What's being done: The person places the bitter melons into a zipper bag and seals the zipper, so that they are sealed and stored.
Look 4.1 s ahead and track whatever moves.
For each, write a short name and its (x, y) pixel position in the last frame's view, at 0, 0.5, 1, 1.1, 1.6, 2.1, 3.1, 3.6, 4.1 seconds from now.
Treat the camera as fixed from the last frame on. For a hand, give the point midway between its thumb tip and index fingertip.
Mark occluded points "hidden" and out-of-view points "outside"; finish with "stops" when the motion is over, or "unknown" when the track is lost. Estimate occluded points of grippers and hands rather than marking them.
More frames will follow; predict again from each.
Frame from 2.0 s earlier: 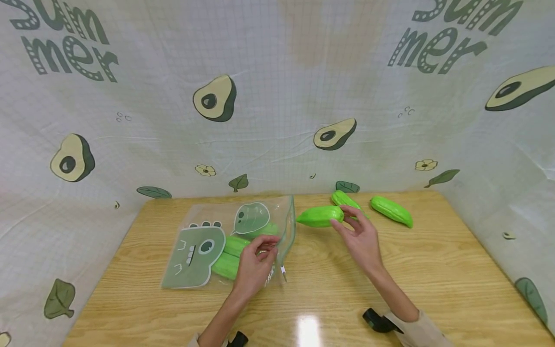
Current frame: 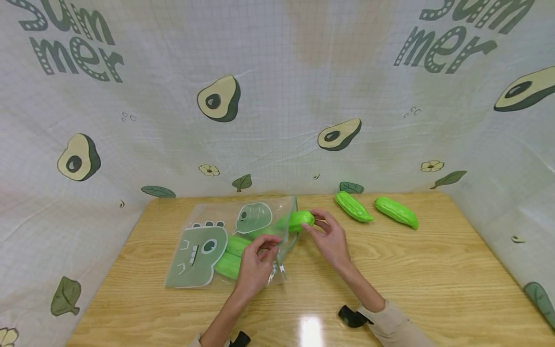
green bitter melon: (292, 223) (286, 224) (282, 225) (281, 225) (276, 225) (272, 225) (263, 225) (260, 226) (259, 226)
right hand: (308, 220) (302, 221) (298, 221) (298, 222) (294, 223) (290, 223) (283, 225) stops

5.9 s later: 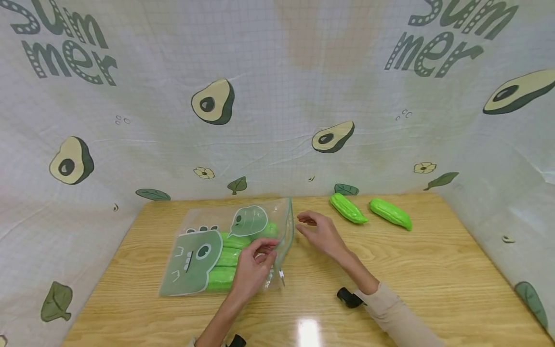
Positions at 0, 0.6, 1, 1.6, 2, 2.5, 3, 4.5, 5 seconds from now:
right hand: (299, 224) (313, 217) (323, 210) (332, 201) (335, 197) (336, 197) (336, 198) (340, 200) (343, 201)

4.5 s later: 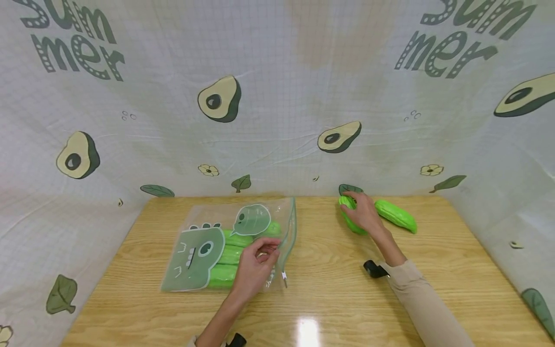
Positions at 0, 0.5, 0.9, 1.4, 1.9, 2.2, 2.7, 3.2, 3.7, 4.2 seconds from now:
green bitter melon: (351, 215) (351, 218) (347, 220) (343, 222) (338, 222) (336, 222) (329, 220) (322, 217) (313, 214) (306, 215)
right hand: (345, 200) (348, 202) (348, 202) (348, 204) (348, 204) (346, 205) (342, 206) (338, 205) (331, 207) (322, 209)

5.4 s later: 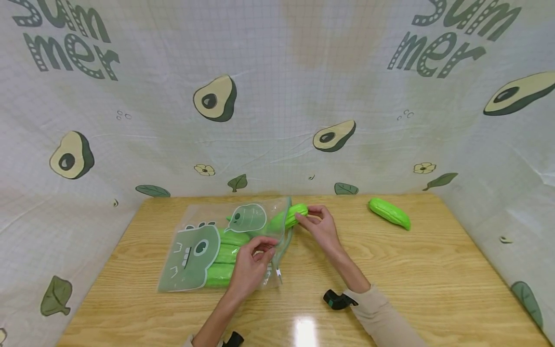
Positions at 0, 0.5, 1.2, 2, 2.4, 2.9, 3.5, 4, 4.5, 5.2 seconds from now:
green bitter melon: (287, 218) (284, 219) (279, 220) (270, 222) (264, 223) (262, 223) (258, 222) (256, 222) (254, 222) (250, 222)
right hand: (304, 215) (300, 216) (294, 216) (286, 220) (282, 221) (279, 222) (277, 222) (276, 221) (274, 220) (271, 223)

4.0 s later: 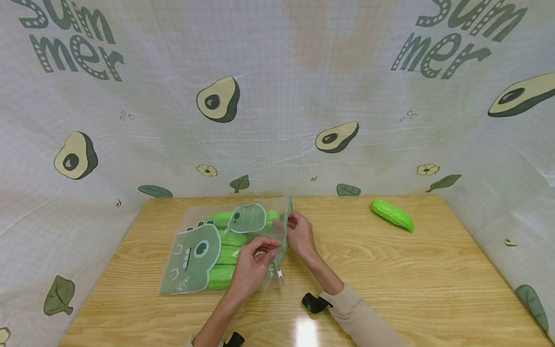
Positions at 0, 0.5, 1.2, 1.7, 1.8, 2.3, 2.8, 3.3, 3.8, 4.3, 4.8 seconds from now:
right hand: (278, 222) (276, 221) (274, 224) (278, 226) (281, 226) (288, 224) (296, 222) (311, 221) (325, 219) (340, 217) (352, 212)

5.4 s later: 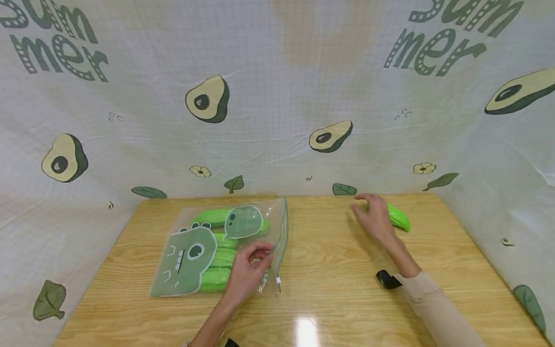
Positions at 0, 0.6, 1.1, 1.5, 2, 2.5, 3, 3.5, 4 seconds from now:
green bitter melon: (390, 214) (390, 214) (389, 213) (389, 213) (389, 213) (387, 216) (382, 220) (378, 221) (372, 223)
right hand: (358, 203) (367, 200) (371, 200) stops

